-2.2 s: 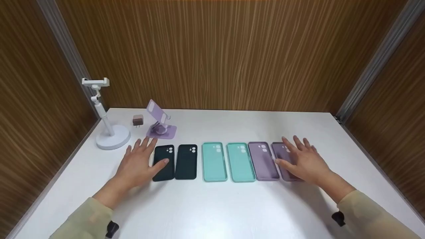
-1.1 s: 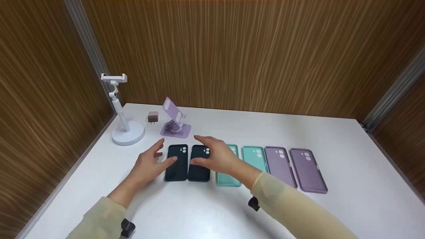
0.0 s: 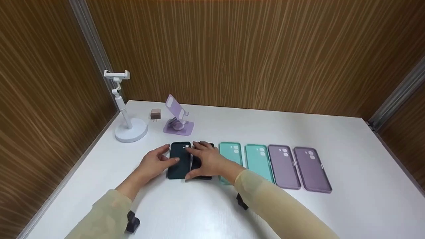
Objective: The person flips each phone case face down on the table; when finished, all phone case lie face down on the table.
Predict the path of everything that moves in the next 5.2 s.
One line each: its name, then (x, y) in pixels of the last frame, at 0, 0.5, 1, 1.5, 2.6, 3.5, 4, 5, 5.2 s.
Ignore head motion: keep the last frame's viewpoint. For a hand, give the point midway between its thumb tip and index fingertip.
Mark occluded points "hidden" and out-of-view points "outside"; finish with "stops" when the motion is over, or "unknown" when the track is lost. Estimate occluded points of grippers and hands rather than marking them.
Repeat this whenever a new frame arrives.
dark green phone case: (179, 160) (179, 160) (180, 160) (180, 160) (180, 158) (180, 157) (183, 156) (187, 156) (188, 156)
left hand: (177, 149) (177, 152) (178, 153) (178, 151) (176, 149) (178, 146) (184, 147) (191, 148) (191, 148)
right hand: (189, 160) (189, 162) (189, 162) (189, 162) (187, 159) (189, 149) (190, 146) (192, 142) (193, 142)

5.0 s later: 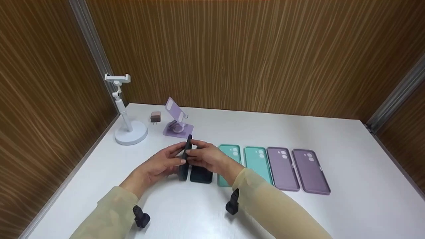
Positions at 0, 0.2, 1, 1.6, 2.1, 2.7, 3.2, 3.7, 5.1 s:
left hand: (190, 150) (190, 150) (190, 149) (188, 149) (181, 149) (180, 150) stops
right hand: (191, 144) (192, 144) (192, 144) (195, 144) (194, 146) (192, 151) (193, 153) stops

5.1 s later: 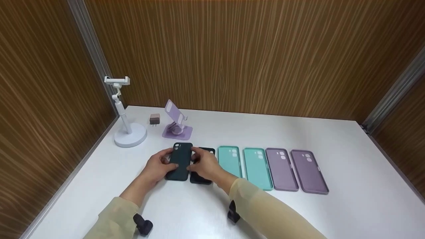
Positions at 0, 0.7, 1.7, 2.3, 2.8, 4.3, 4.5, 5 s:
left hand: (178, 155) (179, 152) (201, 160) (202, 162) (201, 160) (202, 158) stops
right hand: (193, 156) (200, 147) (213, 162) (214, 163) (214, 163) (212, 166) (210, 165) (208, 159)

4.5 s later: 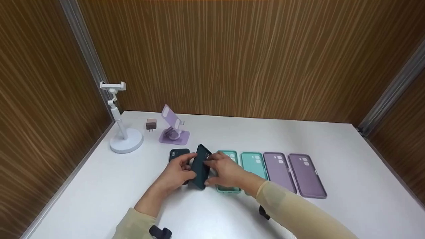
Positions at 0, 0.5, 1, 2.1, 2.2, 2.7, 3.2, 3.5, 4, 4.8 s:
left hand: (200, 162) (200, 161) (202, 160) (208, 162) (208, 163) (208, 163) (209, 165) (208, 164) (206, 164) (199, 159)
right hand: (208, 170) (205, 164) (207, 154) (208, 152) (208, 152) (209, 153) (211, 153) stops

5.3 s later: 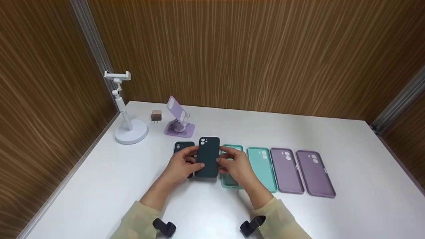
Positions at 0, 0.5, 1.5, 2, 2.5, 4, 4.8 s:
left hand: (205, 154) (204, 157) (203, 158) (203, 156) (217, 158) (234, 164) (234, 161)
right hand: (222, 152) (221, 155) (221, 158) (221, 155) (241, 153) (244, 170) (244, 171)

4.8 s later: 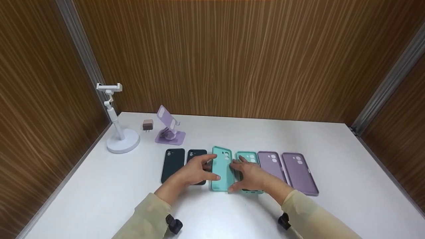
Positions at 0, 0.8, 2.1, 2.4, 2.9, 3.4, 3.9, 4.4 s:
right hand: (232, 174) (228, 173) (227, 156) stops

